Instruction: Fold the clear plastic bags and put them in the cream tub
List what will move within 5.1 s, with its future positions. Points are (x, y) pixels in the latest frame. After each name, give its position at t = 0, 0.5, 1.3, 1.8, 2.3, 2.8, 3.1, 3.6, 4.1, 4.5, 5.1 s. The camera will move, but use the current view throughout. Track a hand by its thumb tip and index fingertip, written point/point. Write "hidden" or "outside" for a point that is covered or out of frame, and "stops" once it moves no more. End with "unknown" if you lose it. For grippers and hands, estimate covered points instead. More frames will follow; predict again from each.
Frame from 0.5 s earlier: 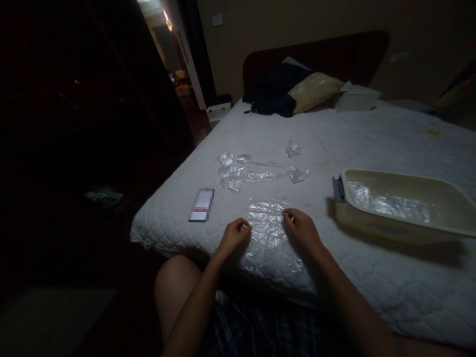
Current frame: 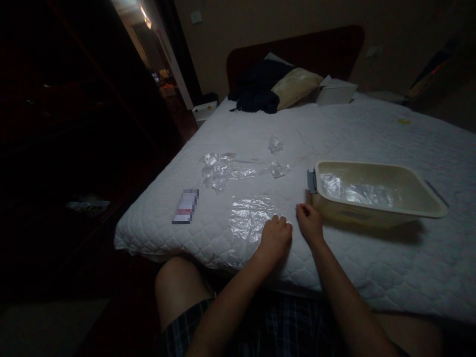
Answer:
left hand: (289, 233)/(288, 232) (293, 229)/(292, 229) (257, 212)/(259, 214) (264, 217)/(264, 220) unknown
right hand: (297, 206)/(296, 207) (298, 207)/(295, 208) (272, 220)/(268, 216) (270, 218)/(268, 217) (277, 205)/(277, 205) (269, 203)/(270, 202) (268, 203)/(268, 201) (269, 205)/(270, 204) (271, 203)/(270, 202) (258, 206)/(255, 208) (270, 205)/(268, 207)

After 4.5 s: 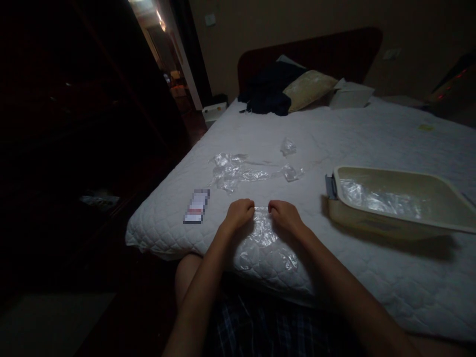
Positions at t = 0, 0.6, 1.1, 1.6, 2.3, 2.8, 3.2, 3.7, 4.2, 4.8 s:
left hand: (252, 209)/(254, 212) (250, 212)/(252, 215) (245, 218)/(243, 222) (245, 217)/(245, 216) (245, 223)/(243, 218) (245, 222)/(243, 219) (246, 221)/(243, 218) (247, 223)/(244, 217) (246, 217)/(244, 221) (246, 224)/(244, 220)
right hand: (273, 210)/(269, 212) (284, 210)/(281, 212) (287, 217)/(290, 223) (286, 219)/(286, 216) (287, 219)/(287, 217) (288, 220)/(285, 211) (284, 216)/(281, 214) stops

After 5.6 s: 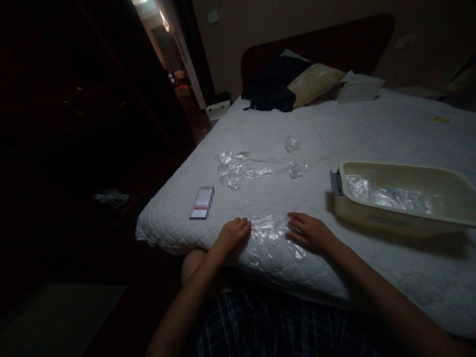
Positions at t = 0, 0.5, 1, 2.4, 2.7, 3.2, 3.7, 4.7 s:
clear plastic bag: (271, 237) (272, 240) (267, 238) (272, 233) (273, 224) (272, 226) (272, 227) (276, 230)
left hand: (245, 231)/(251, 226) (251, 229)/(252, 226) (259, 233)/(257, 233) (251, 227)/(247, 222) (258, 218)/(254, 214) (257, 219)/(255, 218) (256, 222)/(255, 220) (253, 235)/(258, 233)
right hand: (290, 234)/(288, 228) (290, 221)/(290, 219) (274, 226)/(273, 226) (288, 219)/(290, 217) (291, 212)/(291, 212) (292, 220)/(292, 217) (292, 219)/(295, 218) (302, 221)/(294, 221)

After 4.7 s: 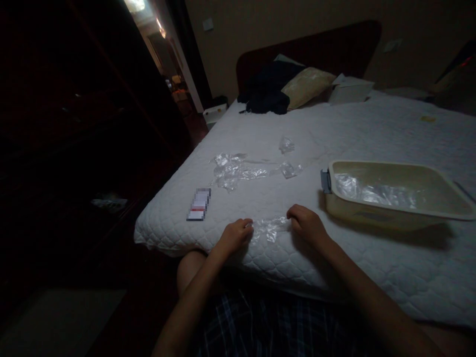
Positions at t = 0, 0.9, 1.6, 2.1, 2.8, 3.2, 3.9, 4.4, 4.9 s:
left hand: (248, 234)/(253, 232) (256, 225)/(254, 226) (245, 223)/(247, 225) (251, 226)/(248, 224) (248, 228)/(252, 226) (252, 241)/(258, 238) (261, 258)/(265, 238) (261, 256)/(265, 238) (266, 256)/(265, 240)
right hand: (295, 219)/(287, 219) (272, 220)/(270, 221) (302, 212)/(299, 213) (292, 218)/(292, 218) (294, 223)/(296, 223) (303, 233)/(296, 230) (276, 256)/(268, 234) (295, 240)/(286, 226) (294, 220)/(293, 211)

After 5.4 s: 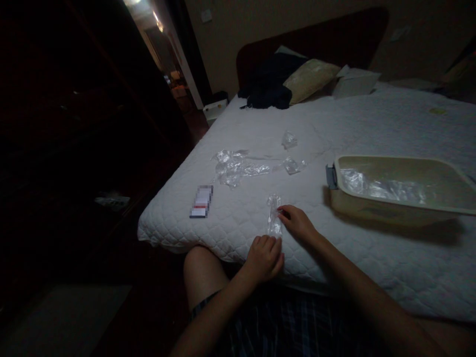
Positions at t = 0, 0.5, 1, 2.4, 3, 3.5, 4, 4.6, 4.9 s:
clear plastic bag: (274, 218) (275, 221) (276, 222) (270, 205) (272, 207) (273, 207) (272, 213) (332, 183) (378, 167)
left hand: (283, 257)/(282, 240) (266, 249)/(272, 243) (268, 225)/(273, 221) (269, 212)/(267, 218) (266, 218)/(273, 210) (268, 214)/(271, 210) (267, 211)/(269, 210) (254, 206)/(257, 207) (254, 207)/(256, 206)
right hand: (281, 215)/(277, 211) (286, 218)/(281, 213) (287, 226)/(279, 222) (281, 216)/(273, 210) (285, 217)/(272, 210) (286, 215)/(281, 201) (279, 215)/(277, 212) (333, 191)/(335, 188) (383, 170)/(386, 168)

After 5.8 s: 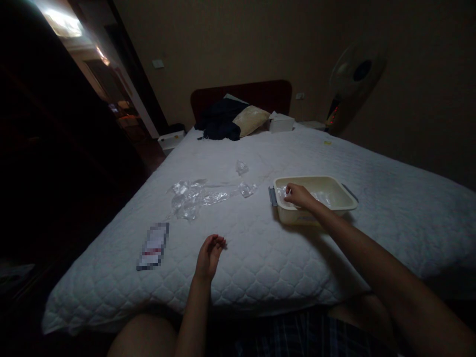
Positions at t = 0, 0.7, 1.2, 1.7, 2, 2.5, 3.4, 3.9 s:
small crumpled clear plastic bag: (247, 189) (247, 189) (247, 189) (247, 189) (247, 189) (247, 189) (245, 204) (242, 221)
left hand: (213, 237)/(215, 237) (212, 237)/(215, 237) (212, 238)/(215, 237) (213, 237)/(215, 236) (218, 231)/(220, 234) (218, 229)/(220, 225) stops
right hand: (287, 198)/(286, 193) (274, 189)/(275, 186) (285, 192)/(281, 190) (239, 219)/(236, 215) (238, 227)/(234, 221) (238, 222)/(234, 220) (244, 210)/(245, 211) (241, 215)/(239, 221)

